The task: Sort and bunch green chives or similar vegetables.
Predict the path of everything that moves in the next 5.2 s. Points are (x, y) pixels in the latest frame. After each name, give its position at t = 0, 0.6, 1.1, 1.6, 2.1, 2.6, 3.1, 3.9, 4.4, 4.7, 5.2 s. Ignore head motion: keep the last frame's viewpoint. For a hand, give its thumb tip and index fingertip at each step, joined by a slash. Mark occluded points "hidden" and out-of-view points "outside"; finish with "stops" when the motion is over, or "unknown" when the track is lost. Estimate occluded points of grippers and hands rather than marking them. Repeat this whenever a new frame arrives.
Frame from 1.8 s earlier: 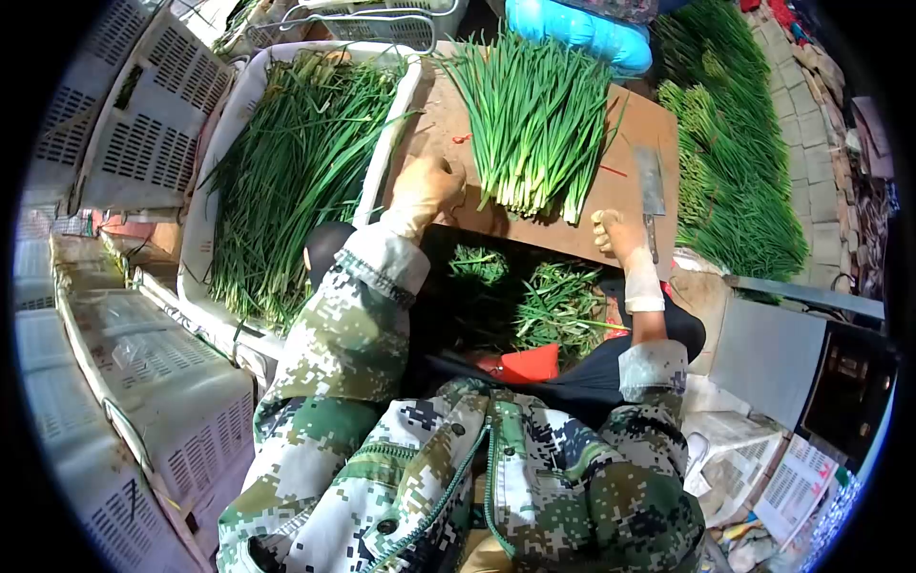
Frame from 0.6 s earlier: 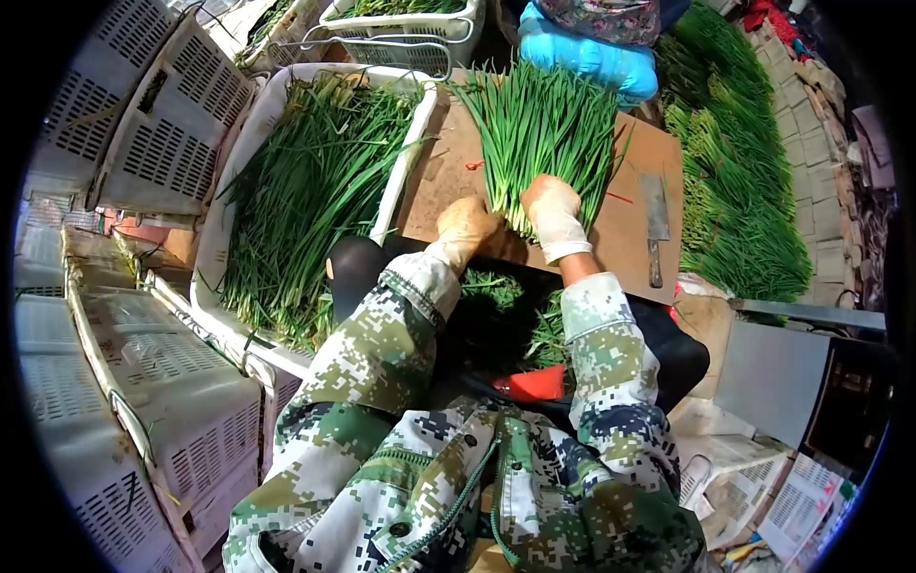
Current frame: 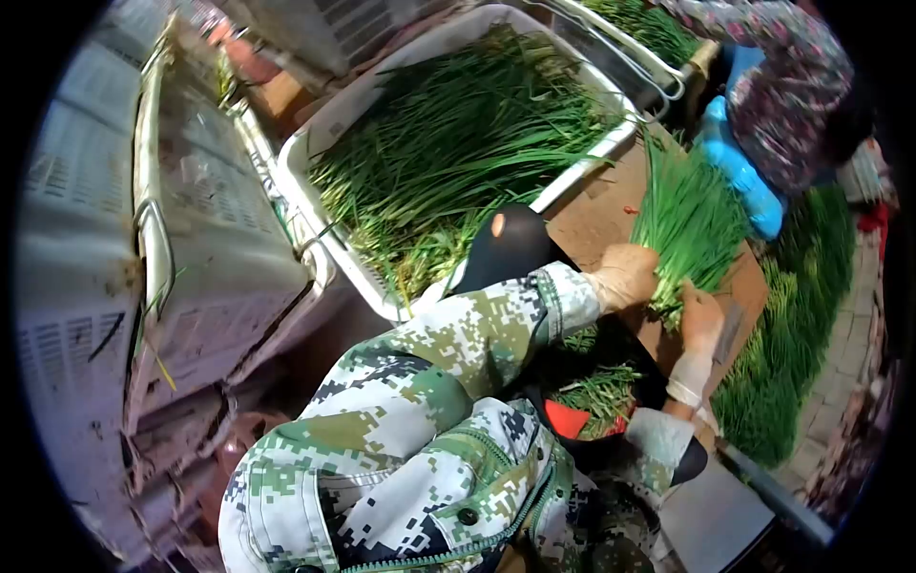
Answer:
bunch of long green chives: hidden hidden (484, 168) (472, 157) (479, 162) (494, 165) (486, 154) (462, 147) (433, 116) (433, 111) (414, 85)
left hand: (657, 273)/(644, 266) (379, 214)/(365, 195) (448, 210)/(426, 172) (425, 187)/(419, 161) (440, 192)/(430, 170) (443, 195)/(434, 168) (430, 184)/(424, 166) (413, 176)/(412, 148) (383, 138)/(385, 121) (377, 136)/(382, 119) (376, 131)/(368, 102)
right hand: (686, 281)/(688, 293) (614, 342)/(617, 341) (613, 354)/(616, 352) (612, 356)/(612, 353) (609, 354)/(607, 351) (603, 356)/(599, 352) (588, 364)/(585, 359) (600, 355)/(598, 349) (605, 348)/(603, 344) (606, 348)/(605, 345) (611, 352)/(607, 346)

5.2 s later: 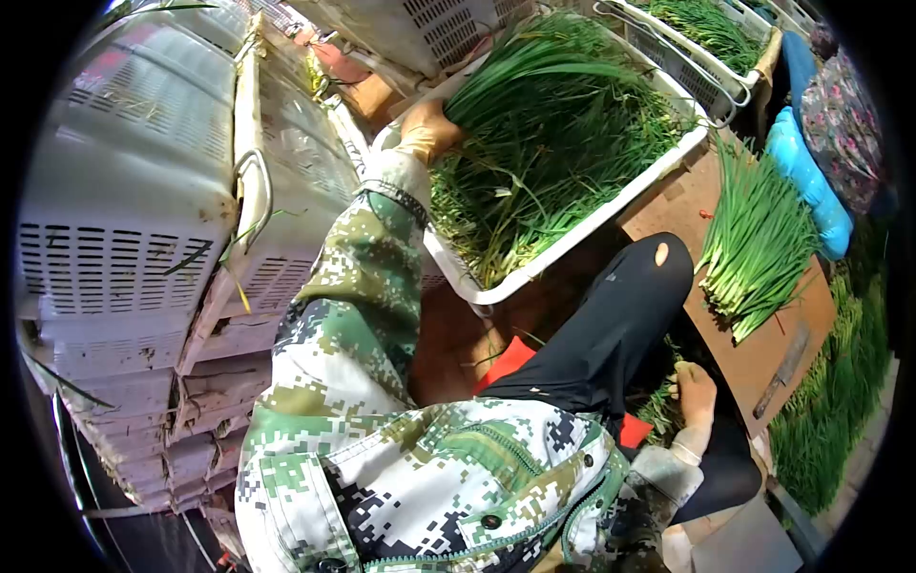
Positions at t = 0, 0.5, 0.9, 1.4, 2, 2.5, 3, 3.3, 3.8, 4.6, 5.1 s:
bunch of long green chives: (498, 79) (472, 105) (487, 128) (504, 126) (552, 66) (579, 104) (592, 95) (714, 57) (789, 71) (802, 151) (825, 196)
single green chive stalk: hidden hidden hidden hidden hidden hidden hidden hidden hidden (617, 176) (579, 29)
left hand: (461, 122)/(452, 94) (461, 151)/(453, 137) (485, 185)/(476, 175) (500, 203)/(480, 189) (493, 206)/(472, 168) (485, 220)/(484, 200) (492, 189)/(460, 166) (493, 194)/(462, 169) (473, 174)/(466, 170) (597, 174)/(594, 171) (572, 22)/(581, 8)
right hand: (682, 367)/(678, 361) (533, 130)/(521, 139) (516, 148)/(500, 170) (479, 173)/(478, 181) (526, 111)/(519, 113) (560, 123)/(552, 122) (576, 117)/(568, 116) (720, 41)/(695, 21) unknown

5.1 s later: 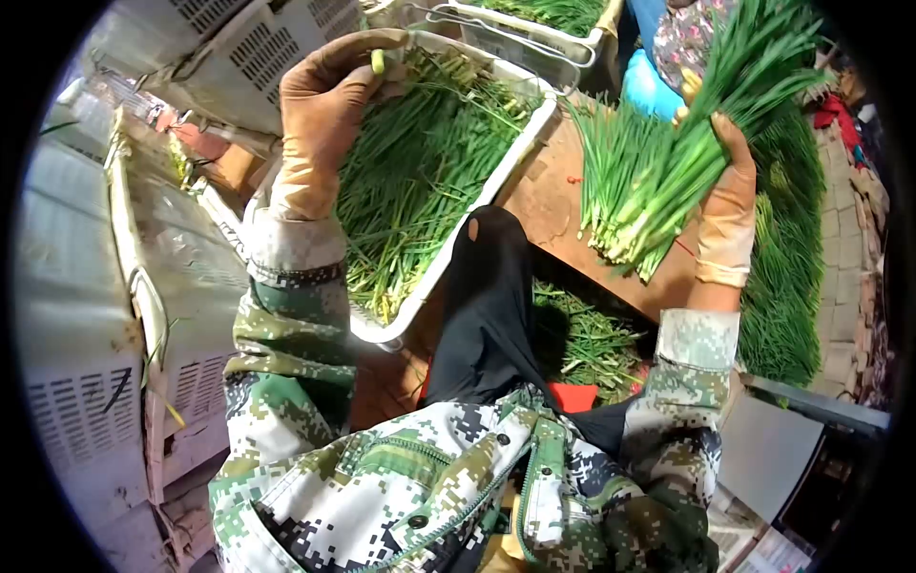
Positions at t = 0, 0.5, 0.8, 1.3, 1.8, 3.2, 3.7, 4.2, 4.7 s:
bunch of long green chives: (701, 143) (697, 126) (672, 95) (625, 63) (592, 61) (493, 98) (483, 179) (455, 198) (504, 227)
single green chive stalk: (379, 57) (323, 139) (323, 92) hidden hidden hidden hidden hidden hidden
left hand: (369, 53)/(378, 33) (311, 147)/(324, 128) (328, 121)/(322, 77) (554, 155)/(558, 119) (553, 178)/(544, 170) (510, 68)/(518, 68) (481, 141)/(492, 132) (372, 138)/(386, 129) (418, 156)/(436, 147)
right hand: (725, 114)/(693, 83) (692, 138)/(668, 114) (664, 104)/(634, 84) (602, 109)/(589, 96) (562, 131)/(565, 114) (535, 197)/(570, 150) (538, 346)/(546, 358) (589, 358)/(601, 361) (588, 278)/(603, 248)

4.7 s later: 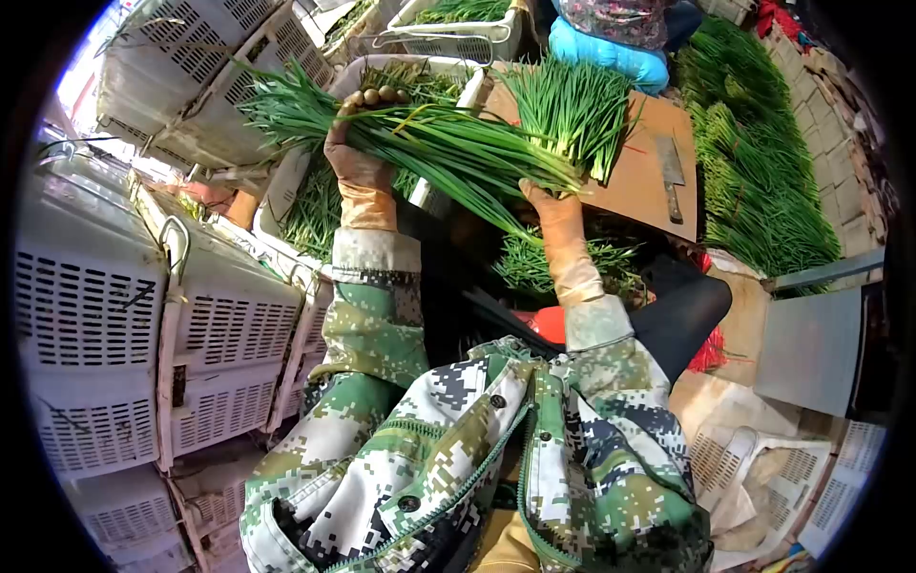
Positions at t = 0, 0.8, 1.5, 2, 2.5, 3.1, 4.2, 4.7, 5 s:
bunch of long green chives: (422, 143) (402, 132) (424, 142) (430, 144) (419, 145) (402, 139) (397, 129) (409, 156) (410, 162)
left hand: (346, 106)/(355, 96) (331, 82)/(344, 76) (364, 89)/(373, 81) (362, 94)/(372, 85) (365, 95)/(374, 87) (361, 96)/(370, 87) (378, 96)/(395, 80) (332, 103)/(340, 97) (330, 107)/(339, 98)
right hand: (520, 178)/(531, 157) (588, 298)/(601, 291) (548, 224)/(561, 201) (560, 210)/(571, 196) (570, 184)/(569, 180) (523, 183)/(520, 155) (500, 137)/(505, 131) (595, 304)/(600, 296) (556, 213)/(554, 207)

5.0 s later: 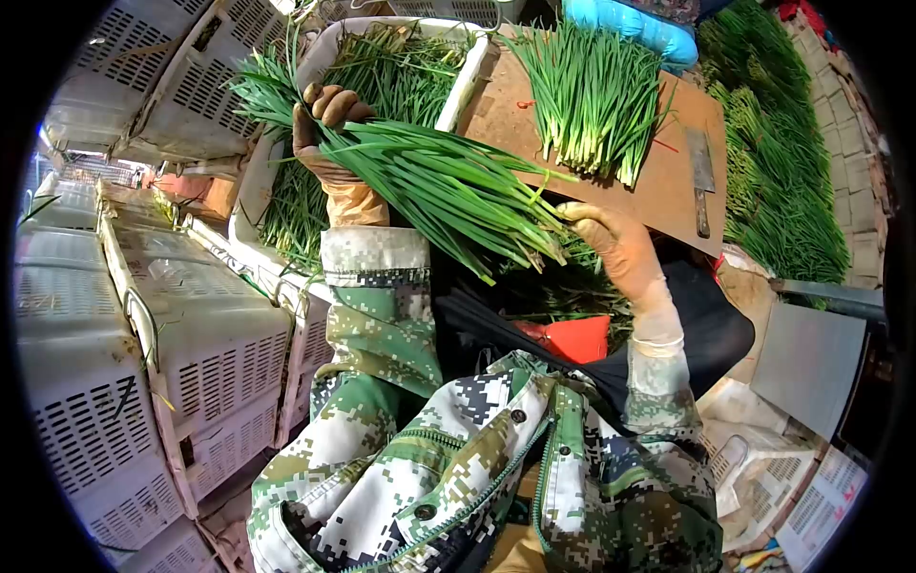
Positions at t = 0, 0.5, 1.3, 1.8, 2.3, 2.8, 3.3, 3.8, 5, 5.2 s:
bunch of long green chives: (401, 165) (391, 160) (412, 148) (409, 147) (418, 147) (426, 148) (438, 154) (431, 154) (412, 152) (410, 149)
left hand: (292, 106)/(303, 93) (291, 105)/(300, 94) (337, 87)/(349, 78) (343, 86)/(359, 75) unknown
right hand: (580, 224)/(572, 209) (593, 231)/(594, 232) (524, 201)/(528, 170) (533, 191)/(534, 184) (553, 175)/(551, 165) (542, 190)/(536, 177) (517, 205)/(527, 145) (571, 237)/(588, 203) (599, 264)/(594, 239) (565, 251)/(564, 220)

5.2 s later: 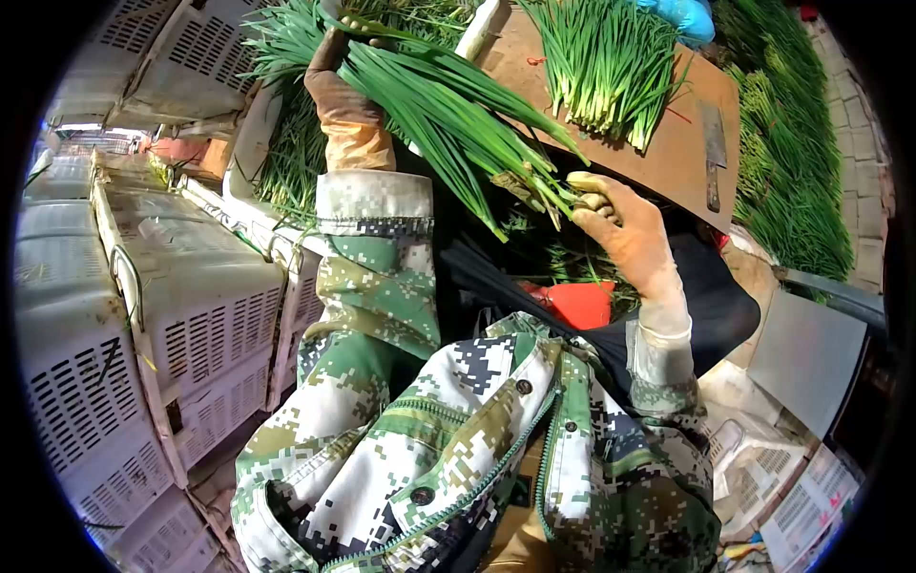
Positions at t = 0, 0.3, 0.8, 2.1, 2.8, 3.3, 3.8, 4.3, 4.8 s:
bunch of long green chives: (415, 97) (413, 99) (415, 91) (431, 93) (433, 89) (419, 88) (421, 79) (409, 81) (437, 109)
left hand: (331, 37)/(346, 24) (312, 38)/(323, 23) (311, 37)/(326, 19) (334, 33)/(352, 23) (321, 39)/(337, 30) (310, 46)/(323, 39) (317, 38)/(333, 32) (316, 37)/(329, 25) (300, 39)/(310, 41)
right hand: (580, 211)/(580, 178) (579, 187)/(572, 185) (582, 195)/(580, 164) (556, 215)/(571, 204) (599, 163)/(589, 164) (594, 219)/(605, 197) (546, 133)/(562, 122) (580, 194)/(584, 190) (588, 199)/(584, 167)

